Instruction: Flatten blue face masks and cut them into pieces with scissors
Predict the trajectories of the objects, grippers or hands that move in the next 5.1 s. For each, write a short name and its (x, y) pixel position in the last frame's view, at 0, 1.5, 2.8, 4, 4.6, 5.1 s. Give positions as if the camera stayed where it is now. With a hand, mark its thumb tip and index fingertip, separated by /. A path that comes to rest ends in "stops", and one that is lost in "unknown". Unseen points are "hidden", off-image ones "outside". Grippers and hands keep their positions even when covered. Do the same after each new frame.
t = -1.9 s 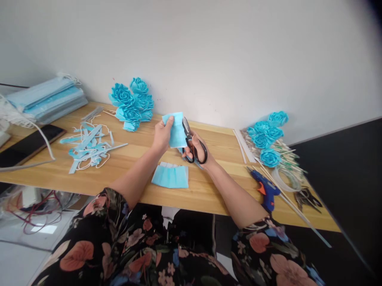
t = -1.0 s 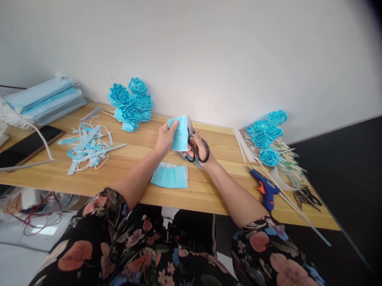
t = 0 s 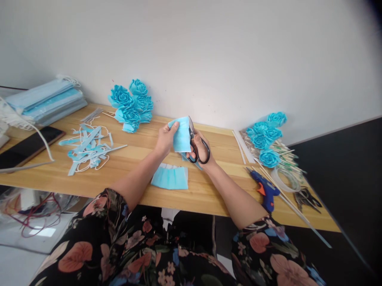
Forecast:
black-handled scissors: (196, 144) (204, 134) (213, 128) (211, 129) (219, 127) (215, 129)
blue face mask piece: (181, 134) (187, 137) (173, 123) (190, 141) (195, 132) (190, 131)
left hand: (180, 121)/(180, 127) (192, 131)/(187, 135) (171, 114)/(173, 120) (195, 135)/(193, 139) (188, 129)/(185, 130) (183, 122)/(179, 130)
right hand: (196, 134)/(186, 129) (195, 134)/(199, 121) (202, 132)/(204, 121) (199, 131)/(204, 117) (209, 125)/(213, 117) (205, 127)/(210, 120)

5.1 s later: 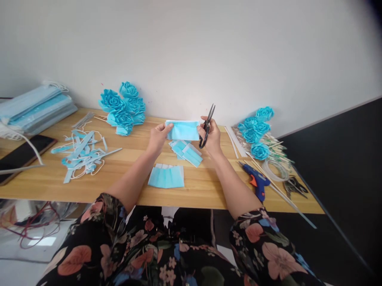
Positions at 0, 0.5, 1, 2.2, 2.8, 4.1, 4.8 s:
black-handled scissors: (207, 127) (207, 127) (207, 127) (202, 130) (205, 128) (197, 132) (205, 129)
left hand: (176, 123)/(172, 130) (174, 122)/(165, 135) (176, 127)/(173, 131) (179, 128)/(177, 129) (175, 125)/(170, 130) (183, 133)/(180, 134) (176, 127)/(173, 131)
right hand: (197, 126)/(201, 119) (198, 126)/(202, 119) (199, 127)/(202, 120) (192, 131)/(197, 121) (196, 129)/(199, 121) (187, 135)/(190, 123) (195, 129)/(199, 122)

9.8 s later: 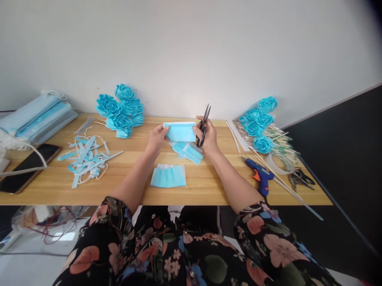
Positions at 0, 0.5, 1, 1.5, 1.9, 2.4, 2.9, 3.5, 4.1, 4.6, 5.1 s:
black-handled scissors: (204, 127) (194, 133) (194, 132) (198, 130) (206, 125) stops
left hand: (171, 125)/(169, 130) (184, 133)/(183, 133) (175, 126)/(174, 131) (183, 134)/(179, 136) (173, 126)/(171, 130) (174, 130)/(171, 124) (171, 128)/(170, 131) (173, 127)/(168, 130) (174, 126)/(174, 128) (173, 127)/(171, 131) (172, 124)/(168, 134)
right hand: (193, 127)/(197, 118) (185, 136)/(185, 124) (184, 135)/(185, 122) (188, 131)/(190, 120) (195, 125)/(199, 116) stops

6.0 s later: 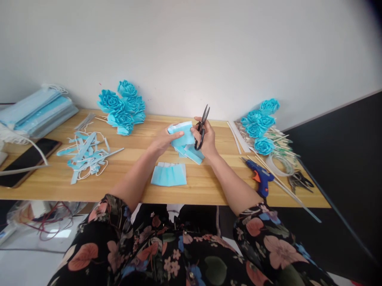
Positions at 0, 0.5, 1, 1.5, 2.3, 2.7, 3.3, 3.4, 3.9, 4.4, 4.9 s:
black-handled scissors: (201, 129) (197, 130) (205, 126) (208, 125) (210, 124) (196, 133) (198, 131) (200, 129) (199, 130) (209, 125) (208, 125)
left hand: (184, 132)/(183, 125) (185, 131)/(182, 132) (182, 128)/(178, 129) (177, 125)/(175, 129) (174, 123)/(171, 133) (183, 128)/(183, 121) (174, 124)/(175, 128) (176, 125)/(177, 129) (184, 133)/(181, 134) (173, 125)/(169, 127) (172, 126)/(171, 123)
right hand: (191, 129)/(194, 119) (186, 132)/(189, 121) (194, 126)/(197, 118) (198, 123)/(202, 116) (199, 123)/(203, 116) (187, 133)/(187, 124) (189, 131)/(190, 122) (190, 130)/(192, 120) (189, 131)/(191, 121) (199, 123)/(203, 116) (199, 123)/(202, 117)

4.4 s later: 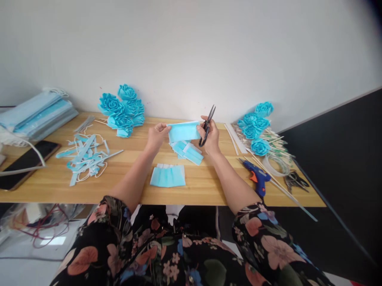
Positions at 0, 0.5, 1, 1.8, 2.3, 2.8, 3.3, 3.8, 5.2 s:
black-handled scissors: (207, 126) (206, 127) (207, 126) (206, 127) (205, 127) (204, 128) (204, 128) (197, 132) (203, 131)
left hand: (172, 126)/(168, 129) (171, 128)/(170, 125) (171, 127)/(170, 128) (170, 126)/(169, 128) (172, 125)/(171, 129) (171, 124)/(168, 129) (172, 124)/(168, 129) (184, 136)/(181, 134) (172, 127)/(166, 132)
right hand: (198, 125)/(201, 118) (197, 125)/(200, 119) (197, 125)/(201, 118) (197, 126)/(200, 119) (197, 127)/(199, 119) (196, 126)/(198, 120) (196, 127)/(198, 120) (189, 132)/(189, 124) (195, 130)/(198, 122)

